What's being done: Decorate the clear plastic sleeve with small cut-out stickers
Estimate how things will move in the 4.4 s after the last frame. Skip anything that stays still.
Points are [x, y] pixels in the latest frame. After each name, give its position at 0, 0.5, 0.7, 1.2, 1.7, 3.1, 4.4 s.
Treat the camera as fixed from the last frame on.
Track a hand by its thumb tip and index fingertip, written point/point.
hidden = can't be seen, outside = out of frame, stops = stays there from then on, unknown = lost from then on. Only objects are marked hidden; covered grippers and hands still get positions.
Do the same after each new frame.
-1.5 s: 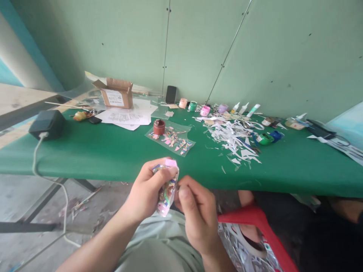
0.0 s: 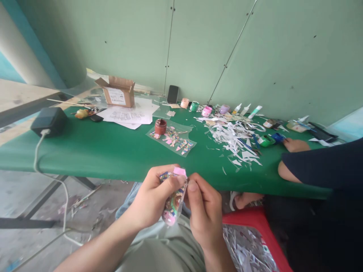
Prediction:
clear plastic sleeve with colorful stickers and pink tab: [174, 196] [172, 192] [172, 191] [174, 195] [173, 194] [171, 176] [195, 180]
thin dark red craft tool: hidden hidden hidden hidden hidden [183, 201] [247, 187]
left hand: [188, 177]/[174, 191] [183, 170]/[170, 185] [184, 171]/[172, 187] [186, 174]/[177, 192] [184, 173]/[171, 190] [177, 159]/[170, 172] [208, 187]/[198, 180]
right hand: [188, 180]/[190, 205] [183, 185]/[187, 208] [187, 181]/[187, 204] [189, 179]/[184, 197] [185, 184]/[188, 207] [191, 174]/[176, 190] [229, 175]/[222, 174]

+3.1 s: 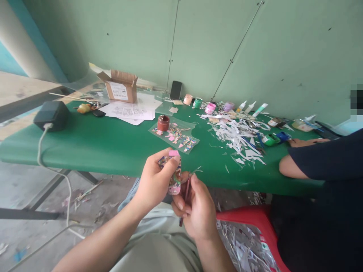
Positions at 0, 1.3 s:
clear plastic sleeve with colorful stickers and pink tab: [173, 172] [198, 178]
thin dark red craft tool: [185, 198] [252, 186]
left hand: [180, 156]/[172, 169] [212, 184]/[201, 177]
right hand: [194, 171]/[178, 187] [233, 173]/[226, 172]

